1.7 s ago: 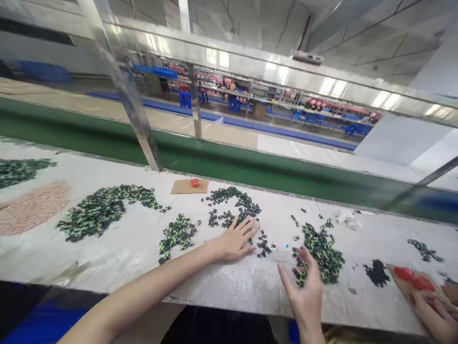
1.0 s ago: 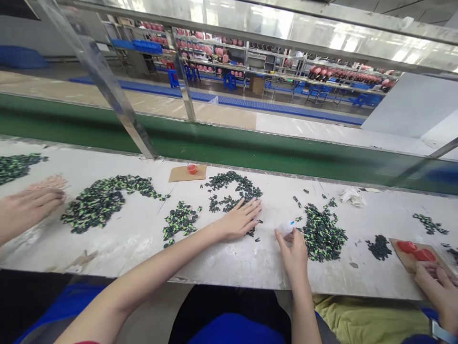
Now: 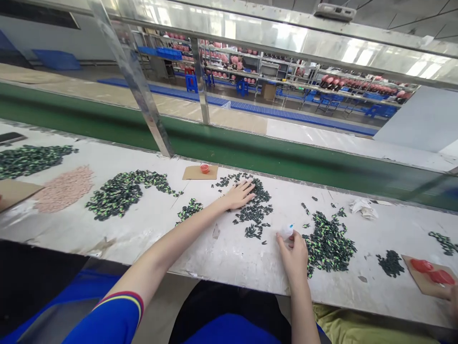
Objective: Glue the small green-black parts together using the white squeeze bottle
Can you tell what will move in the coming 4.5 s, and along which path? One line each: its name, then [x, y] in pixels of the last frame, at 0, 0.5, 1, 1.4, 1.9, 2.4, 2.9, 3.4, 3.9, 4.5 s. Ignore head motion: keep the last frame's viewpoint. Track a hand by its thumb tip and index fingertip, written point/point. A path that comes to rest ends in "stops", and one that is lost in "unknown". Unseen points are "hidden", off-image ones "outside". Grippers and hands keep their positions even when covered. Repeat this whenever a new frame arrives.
white squeeze bottle with blue tip: [286, 233] [293, 236] [256, 233] [271, 238] [291, 242] [270, 247] [263, 244] stops
small pile of green-black parts: [190, 210] [190, 210] [191, 217] [195, 221] [194, 231] stops
left hand: [255, 195]/[255, 186] [220, 185]/[219, 177] [208, 213]/[210, 200] [215, 232]/[224, 219] [222, 225]/[225, 230] [237, 248]/[241, 244] stops
right hand: [279, 233]/[285, 233] [281, 237]/[287, 234] [246, 238]/[252, 219] [263, 242]/[268, 235] [298, 240]/[290, 241] [274, 243]/[275, 259] [265, 243]/[265, 254] [266, 243]/[265, 253] [265, 243]/[267, 258] [269, 244]/[269, 257]

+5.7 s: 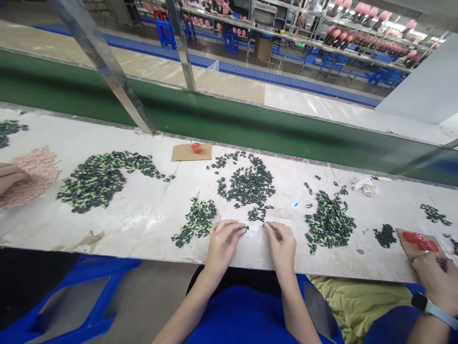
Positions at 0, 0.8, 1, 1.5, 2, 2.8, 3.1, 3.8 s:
white squeeze bottle with blue tip: [288, 211] [288, 211] [288, 211] [288, 211] [288, 211] [288, 211] [288, 211] [302, 220]
small green-black part: [247, 227] [253, 229] [254, 229] [257, 235] [264, 239] hidden hidden hidden
small dark part: [264, 224] [255, 228] [256, 227] [259, 234] [266, 239] hidden hidden hidden
left hand: [242, 229]/[245, 228] [247, 228]/[255, 229] [249, 228]/[257, 229] [249, 232]/[258, 234] [254, 237]/[265, 238] [217, 210]/[220, 212] [219, 211]/[228, 208] [241, 228]/[245, 231]
right hand: [265, 224]/[263, 225] [256, 231]/[256, 234] [258, 230]/[258, 231] [259, 239]/[261, 238] [264, 238]/[267, 238] [295, 218]/[308, 206] [284, 215]/[291, 211] [306, 219]/[298, 220]

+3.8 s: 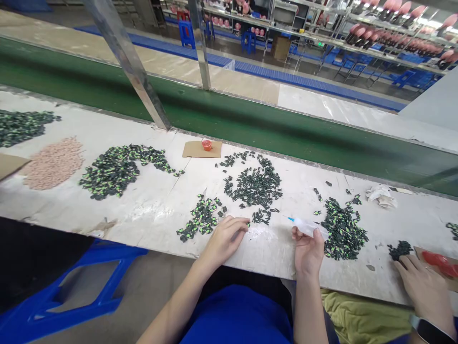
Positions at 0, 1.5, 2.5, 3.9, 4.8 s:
white squeeze bottle with blue tip: [309, 228] [278, 231] [279, 232] [296, 219] [296, 219]
small dark part: hidden hidden hidden [264, 222] [254, 226]
right hand: [313, 227]/[305, 227] [278, 226]/[278, 233] [278, 227]/[279, 235] [268, 223]/[261, 222] [257, 228]/[251, 227]

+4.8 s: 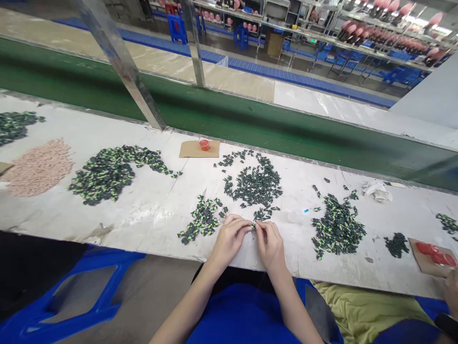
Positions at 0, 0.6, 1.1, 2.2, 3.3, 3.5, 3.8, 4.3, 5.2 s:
white squeeze bottle with blue tip: [297, 217] [297, 217] [297, 217] [297, 217] [279, 234] stops
small green-black part: [253, 227] [261, 229] [262, 236] hidden hidden hidden hidden hidden hidden
small dark part: [255, 226] [263, 227] [264, 235] hidden hidden hidden hidden hidden hidden
left hand: [249, 226]/[255, 226] [254, 228]/[265, 227] [257, 233]/[268, 234] [224, 216]/[226, 216] [250, 233]/[251, 233] stops
right hand: [259, 228]/[253, 227] [266, 233]/[261, 228] [266, 239]/[268, 229] [293, 224]/[309, 213] [279, 229]/[278, 237] stops

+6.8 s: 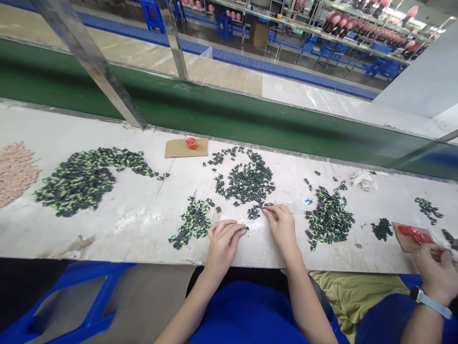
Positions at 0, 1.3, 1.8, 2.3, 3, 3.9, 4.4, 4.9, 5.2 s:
white squeeze bottle with blue tip: [298, 206] [298, 206] [298, 206] [298, 206] [298, 206] [298, 206] [298, 206] [283, 226] [274, 226]
small green-black part: [246, 228] [255, 224] [257, 227] [256, 227] [257, 232] hidden hidden hidden hidden
small dark part: [263, 207] [261, 224] [259, 225] [257, 226] [259, 231] hidden hidden hidden hidden
left hand: [241, 229]/[246, 229] [252, 225]/[256, 222] [253, 229]/[260, 226] [252, 226]/[259, 227] [251, 230]/[260, 232] [239, 217]/[244, 209] [228, 219]/[240, 220] [243, 227]/[247, 226] [244, 227]/[245, 222]
right hand: [264, 208]/[262, 210] [265, 225]/[265, 223] [260, 226]/[262, 230] [259, 226]/[261, 226] [259, 234]/[261, 233] [311, 224]/[311, 223] [291, 207]/[300, 203] [287, 222]/[281, 225] [275, 221]/[273, 230]

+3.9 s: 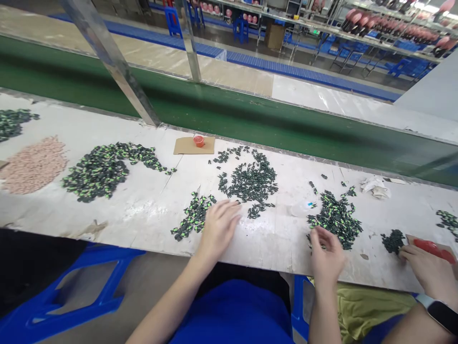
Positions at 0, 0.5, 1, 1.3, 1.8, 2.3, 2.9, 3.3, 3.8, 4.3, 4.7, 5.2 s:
white squeeze bottle with blue tip: [301, 209] [301, 209] [283, 228] [273, 227] [270, 227] [270, 227] [271, 227] [298, 224] [292, 208] stops
left hand: [239, 216]/[244, 208] [228, 217]/[240, 219] [243, 226]/[247, 225] [243, 226]/[246, 221] [244, 226]/[245, 223] [244, 226]/[245, 224] [244, 225]/[245, 225] [244, 226]/[245, 224] [243, 227]/[247, 224] [243, 226]/[246, 226] [239, 221]/[244, 218] [243, 223]/[249, 220]
right hand: [313, 230]/[314, 228] [293, 210]/[304, 207] [287, 225]/[282, 227] [275, 222]/[273, 232] [271, 222]/[270, 230] [273, 222]/[271, 230] [272, 222]/[271, 231] [301, 223]/[298, 222] [281, 208]/[296, 201] [260, 214]/[255, 215] [260, 219]/[254, 215] [250, 224]/[250, 223]

